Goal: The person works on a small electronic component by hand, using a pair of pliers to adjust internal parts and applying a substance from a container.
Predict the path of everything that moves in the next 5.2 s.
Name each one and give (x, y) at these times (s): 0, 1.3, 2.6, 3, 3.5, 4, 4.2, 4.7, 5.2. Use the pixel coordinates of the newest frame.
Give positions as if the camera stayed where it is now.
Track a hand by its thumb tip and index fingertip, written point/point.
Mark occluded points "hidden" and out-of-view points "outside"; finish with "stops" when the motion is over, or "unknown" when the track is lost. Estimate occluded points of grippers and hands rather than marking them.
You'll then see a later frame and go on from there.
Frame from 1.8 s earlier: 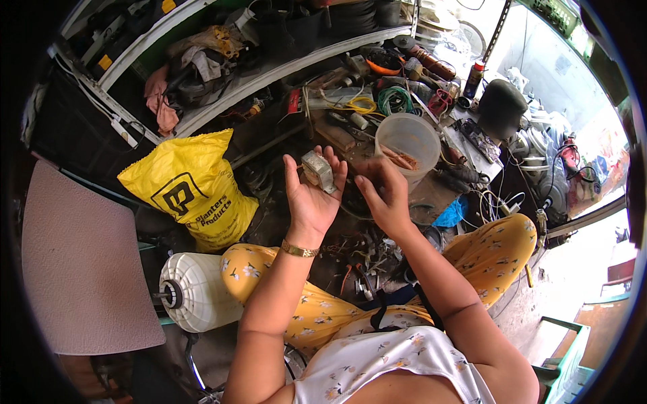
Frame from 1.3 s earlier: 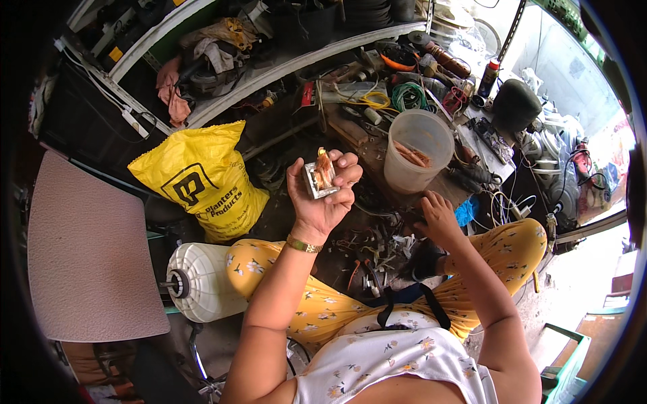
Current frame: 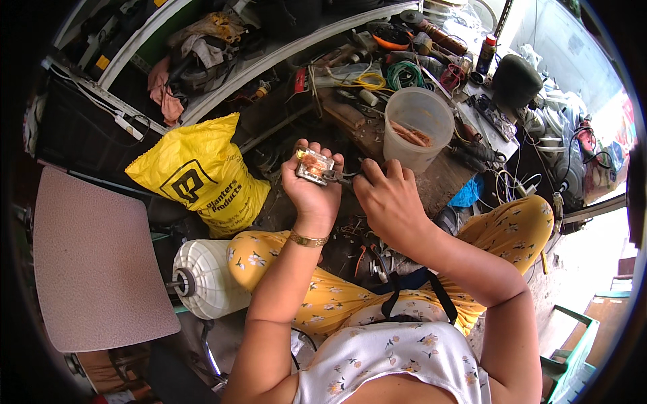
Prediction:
small transformer with copper coil: (314, 167) (301, 170) (320, 159) (314, 164) (317, 166) (302, 164) (302, 163) (316, 168) (321, 168)
dark-handled cutting pliers: (346, 178) (329, 182) (414, 136) (351, 175) (348, 177) (335, 176) (337, 177) (335, 185) (412, 184)
left hand: (295, 155)/(303, 144) (281, 161)/(287, 150) (302, 149)/(313, 136) (294, 155)/(303, 139) (299, 160)/(305, 142) (284, 160)/(288, 142) (280, 157)/(286, 141) (299, 155)/(314, 147) (305, 155)/(316, 144)
right hand: (368, 197)/(368, 188) (346, 185)/(350, 181) (429, 156)/(421, 147) (383, 190)/(381, 184) (369, 192)/(372, 186) (353, 181)/(357, 176) (348, 185)/(351, 167) (327, 195)/(330, 196) (411, 195)/(416, 174)

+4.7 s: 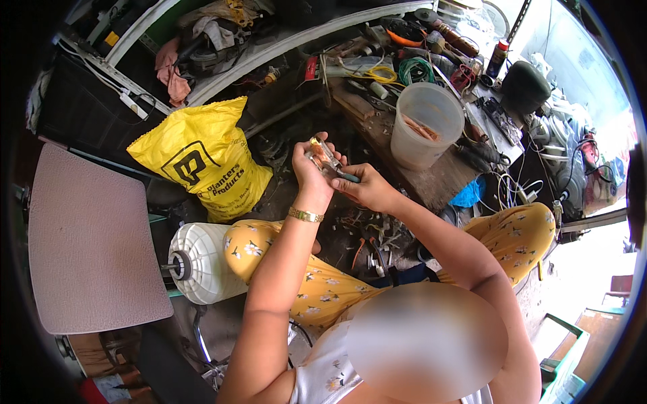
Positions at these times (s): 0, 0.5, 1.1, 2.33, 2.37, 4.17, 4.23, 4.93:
small transformer with copper coil: (321, 157) (327, 157) (344, 157) (351, 156) (351, 157) (358, 145) (356, 142) (362, 137)
dark-handled cutting pliers: (342, 174) (416, 179) (435, 181) hidden hidden hidden hidden (423, 179)
left hand: (305, 142)/(321, 135) (311, 143)/(323, 133) (326, 144)/(338, 131) (333, 139)/(345, 135) (333, 139)/(345, 136) (373, 155)/(350, 116) (368, 151)/(340, 111) (373, 148)/(343, 106)
right hand: (331, 184)/(334, 185) (414, 190)/(420, 169) (359, 169)/(361, 166) (381, 152)/(377, 133) (377, 156)/(373, 138) (387, 133)/(390, 125) (392, 123)/(395, 117) (420, 182)/(426, 173)

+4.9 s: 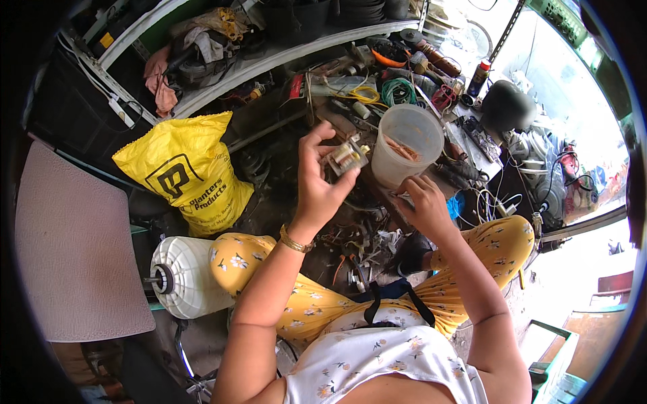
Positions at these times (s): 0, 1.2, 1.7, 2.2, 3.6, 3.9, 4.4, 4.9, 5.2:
small transformer with copper coil: (346, 157) (335, 160) (321, 164) (314, 176) (298, 182) (302, 183) (304, 186) (318, 183) (310, 184)
dark-handled cutting pliers: (403, 197) (373, 169) (372, 195) (347, 199) (325, 198) (329, 197) (350, 194) (359, 170) (346, 191)
left hand: (356, 167)/(329, 125) (316, 156)/(327, 139) (295, 154)/(309, 144) (292, 169)/(307, 143) (279, 169)/(284, 157) (283, 170)/(286, 160) (290, 173)/(297, 162) (303, 170)/(313, 161) (295, 174)/(303, 160)
right hand: (400, 200)/(407, 191) (366, 178)/(375, 155) (371, 227)/(372, 214) (364, 228)/(360, 215) (339, 215)/(340, 208) (344, 208)/(343, 203) (359, 215)/(351, 204) (365, 193)/(361, 179) (363, 209)/(363, 202)

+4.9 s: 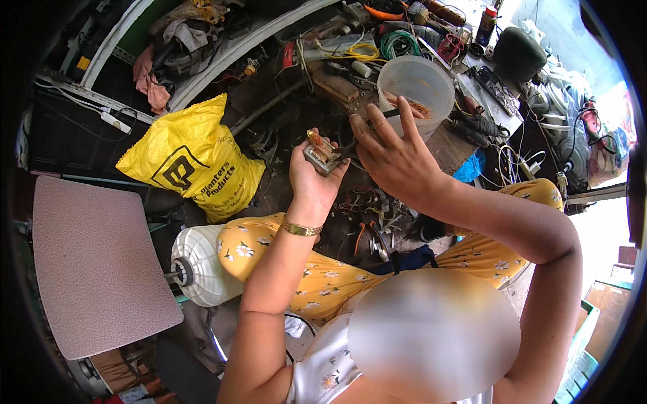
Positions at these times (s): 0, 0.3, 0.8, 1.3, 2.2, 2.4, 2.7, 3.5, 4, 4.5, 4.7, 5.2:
small transformer with copper coil: (322, 154) (312, 156) (308, 160) (298, 160) (307, 155) (307, 151) (337, 141) (354, 143) (344, 136) (353, 132) (358, 136) (343, 117)
dark-handled cutting pliers: (360, 135) (347, 161) (341, 168) (322, 169) (340, 167) (364, 168) (396, 132) (356, 126) (423, 158) hidden hidden hidden
left hand: (305, 142)/(314, 130) (295, 147)/(301, 131) (284, 154)/(291, 138) (278, 157)/(282, 144) (286, 147)/(295, 134) (287, 141)/(296, 129) (315, 140)/(333, 125) (341, 134)/(350, 124) (362, 146)/(335, 112) (364, 143)/(344, 107) (367, 144)/(356, 109) (366, 127)/(349, 104)
right hand: (373, 160)/(367, 144) (372, 178)/(372, 170) (360, 182)/(365, 175) (347, 175)/(351, 170) (355, 178)/(349, 174) (390, 182)/(377, 176) (383, 151)/(383, 134) (372, 140)/(374, 124) (408, 169)/(417, 158) (402, 154)/(401, 139) (375, 148)/(369, 132) (368, 125)/(372, 115)

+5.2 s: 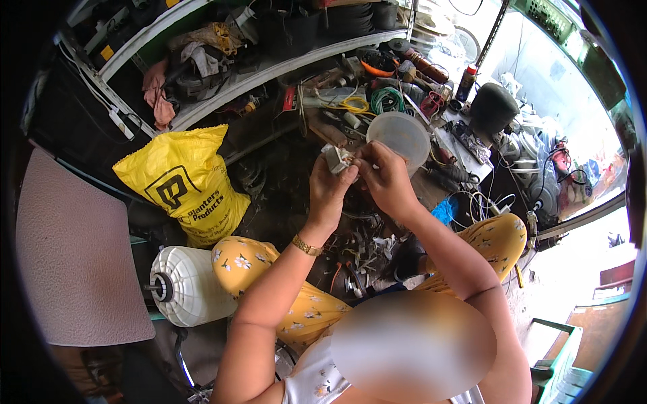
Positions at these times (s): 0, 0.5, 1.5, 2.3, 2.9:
small transformer with copper coil: (337, 159) (350, 138) (327, 129) (321, 127) (336, 130)
left hand: (355, 168)/(343, 149) (365, 152)/(353, 133) (313, 122)/(326, 124) (313, 121)/(314, 128) (321, 123)/(335, 127)
right hand: (357, 167)/(361, 159) (367, 137)/(364, 135) (350, 128)/(343, 115) (400, 123)/(394, 122) (376, 113)/(379, 106)

